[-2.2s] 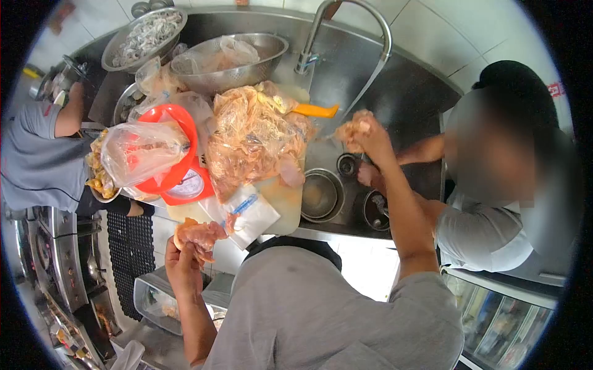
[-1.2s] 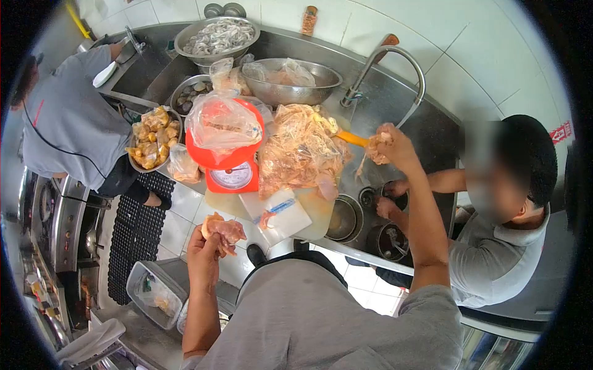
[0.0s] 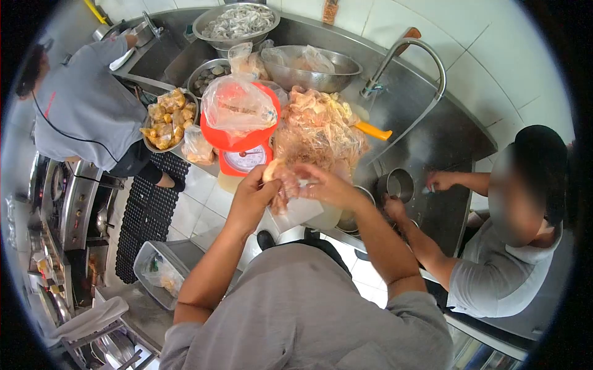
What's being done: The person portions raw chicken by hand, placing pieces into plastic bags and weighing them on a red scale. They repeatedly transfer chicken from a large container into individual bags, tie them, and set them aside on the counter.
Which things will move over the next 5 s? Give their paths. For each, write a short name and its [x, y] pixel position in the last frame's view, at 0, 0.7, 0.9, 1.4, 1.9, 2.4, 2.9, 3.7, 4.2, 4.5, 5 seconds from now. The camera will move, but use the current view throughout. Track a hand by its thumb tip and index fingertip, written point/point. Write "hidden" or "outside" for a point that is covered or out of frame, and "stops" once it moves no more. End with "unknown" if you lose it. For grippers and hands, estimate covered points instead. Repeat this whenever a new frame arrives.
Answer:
clear plastic bag of chicken: [240, 106] [240, 106] [236, 108] [239, 110] [235, 93] [244, 93] [246, 94] [248, 94] [251, 92] [251, 89] [245, 105]
raw chicken piece with skin: [281, 179] [333, 145] [268, 106] hidden hidden hidden hidden hidden hidden hidden hidden
small raw chicken scrap: [277, 206] [277, 206] [277, 206] [277, 206] [277, 206] [277, 206] [277, 206] [326, 139] hidden hidden hidden
left hand: [279, 181]/[282, 171] [203, 114]/[187, 99] [214, 84]/[212, 81] [213, 63]/[220, 60] [202, 46]/[205, 53] [210, 47]/[207, 52] [214, 46]/[209, 57] [213, 47]/[208, 54] [233, 38]/[222, 47] [241, 44]/[228, 48] [233, 52]/[231, 52]
right hand: [303, 189]/[295, 167] [345, 141]/[336, 127] [292, 96]/[280, 80] [243, 93]/[245, 91] [234, 74]/[249, 63] [309, 74]/[306, 68] [282, 207]/[285, 199] [313, 150]/[316, 146] [343, 143]/[344, 138] [319, 76]/[313, 69] [250, 88]/[252, 86]

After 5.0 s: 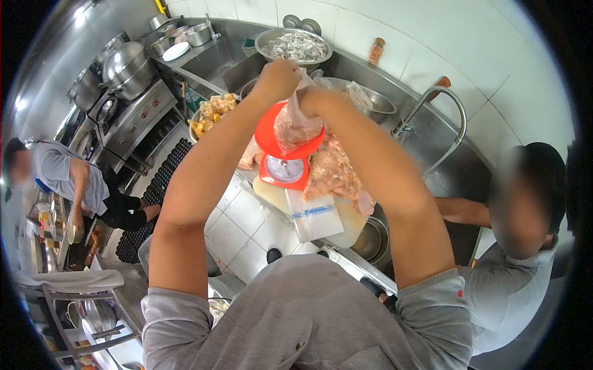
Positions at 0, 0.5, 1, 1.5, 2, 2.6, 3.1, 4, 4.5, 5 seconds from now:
clear plastic bag of chicken: [296, 120] [299, 119] [302, 112] [301, 112] [302, 112] [303, 113] [299, 115] [300, 112] [297, 105] [300, 106]
raw chicken piece with skin: hidden hidden [349, 41] [350, 135] hidden hidden hidden hidden hidden hidden
pink raw chicken piece: [365, 203] [365, 203] [365, 203] [365, 203] [369, 197] [335, 73] hidden hidden hidden hidden
left hand: [298, 73]/[295, 73] [293, 70]/[289, 72] [288, 74]/[285, 78] [292, 69]/[289, 76] [295, 70]/[290, 74] [299, 69]/[302, 73] [292, 64]/[296, 69] [297, 68]/[289, 69] [282, 77]/[275, 82] [276, 84]/[271, 89]
right hand: [303, 107]/[304, 106] [309, 98]/[308, 95] [372, 24]/[363, 26] [354, 133]/[356, 130] [365, 200]/[368, 187] [339, 65]/[329, 64] [308, 79]/[307, 75] [341, 112]/[340, 106] [312, 104]/[326, 96] [317, 111]/[332, 94]

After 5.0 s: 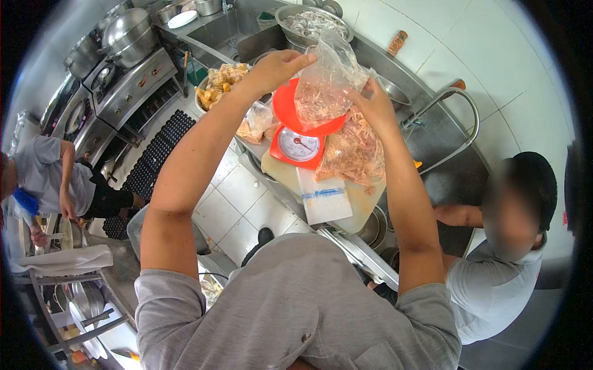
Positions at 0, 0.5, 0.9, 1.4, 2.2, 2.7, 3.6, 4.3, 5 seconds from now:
clear plastic bag of chicken: [327, 85] [312, 90] [370, 18] [363, 82] stops
left hand: [316, 58]/[302, 63] [274, 67]/[283, 74] [186, 164]/[197, 162] [226, 176]/[234, 175] [337, 225]/[343, 203] [335, 224]/[339, 196] [330, 215]/[332, 206] [325, 195]/[324, 190] [318, 181]/[312, 183]
right hand: [347, 92]/[360, 79] [309, 78]/[316, 73] outside [391, 101]/[388, 99] [355, 195]/[355, 192] [354, 200]/[355, 197] [346, 204]/[349, 201] [356, 195]/[361, 190] [337, 181]/[336, 179]

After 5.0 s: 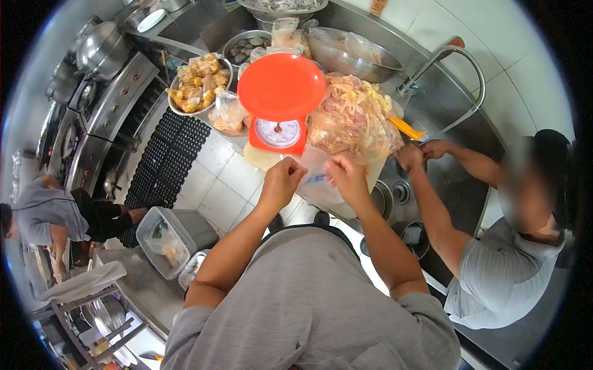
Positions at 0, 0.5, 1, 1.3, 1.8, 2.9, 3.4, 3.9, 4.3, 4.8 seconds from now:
left hand: [304, 170]/[297, 172] [305, 171]/[307, 175] [309, 184]/[306, 181] [304, 184]/[300, 183] [312, 178]/[307, 177] [314, 180]/[313, 177] [314, 184]/[313, 181] [298, 170]/[299, 170] [307, 164]/[310, 158] [238, 85]/[243, 72]
right hand: [325, 167]/[325, 163] [315, 186]/[311, 188] [315, 180]/[308, 184] [310, 184]/[304, 187] [309, 186]/[307, 186] [314, 189]/[310, 190] [317, 190]/[315, 188] [347, 196]/[348, 192] [313, 191]/[313, 176] [333, 176]/[334, 170]

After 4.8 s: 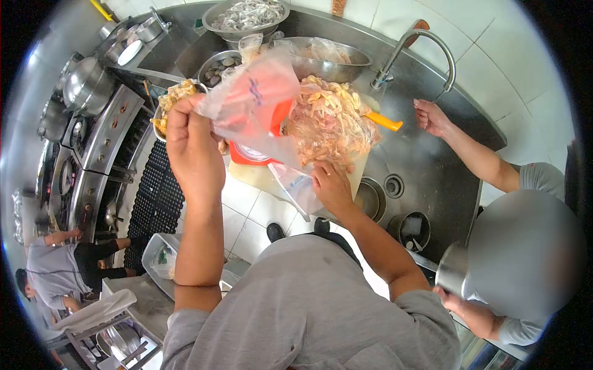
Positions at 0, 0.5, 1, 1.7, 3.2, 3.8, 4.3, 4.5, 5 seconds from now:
pack of plastic bags with blue label: [298, 188] [314, 197] stops
clear plastic bag with blue print: [252, 104] [263, 97] [275, 156] [317, 153] [336, 146] [365, 140] [348, 152] [346, 173] [328, 185]
left hand: [200, 111]/[203, 99] [200, 97]/[202, 90] [230, 187]/[227, 178] [271, 173]/[275, 168] [333, 161]/[325, 141] [349, 161]/[345, 141] [334, 168]/[329, 159] [312, 180]/[315, 176] [315, 198]/[319, 198]
right hand: [315, 179]/[315, 174] [331, 133]/[301, 135] [323, 139]/[320, 138] [356, 129]/[353, 132] [354, 183]/[331, 158] [377, 156]/[358, 134] [356, 167]/[351, 161] [363, 175]/[353, 173] [337, 169]/[333, 172]

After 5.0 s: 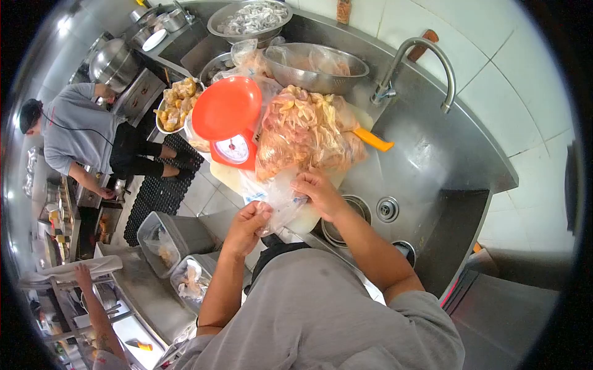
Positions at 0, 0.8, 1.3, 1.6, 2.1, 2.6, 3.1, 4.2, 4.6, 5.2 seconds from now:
clear plastic bag with blue print: [283, 199] [270, 194] [279, 184] [281, 180] [284, 178] [272, 191] [270, 190] [272, 189] [271, 183] [265, 184]
raw chicken piece: hidden [299, 96] [295, 85] [301, 97] [275, 146] [269, 188] [268, 188] [268, 190] [270, 184] [264, 185]
raw chicken piece with pale fat: hidden hidden hidden hidden [295, 92] [295, 92] [295, 92] [295, 92] [290, 94] [277, 107]
left hand: [264, 209]/[269, 210] [247, 183]/[257, 178] [258, 172]/[267, 168] [259, 169]/[269, 167] [257, 164]/[268, 160] [247, 170]/[258, 169] [247, 171]/[259, 169] [258, 165]/[269, 164] [253, 167]/[262, 167] [243, 168]/[254, 168]
right hand: [297, 184]/[293, 186] [304, 105]/[303, 94] [293, 70]/[298, 69] [302, 89]/[304, 87] [286, 131]/[281, 133] [303, 171]/[299, 166] [316, 144]/[320, 136] [277, 186]/[270, 177] [295, 101]/[298, 93] [283, 98]/[281, 101]

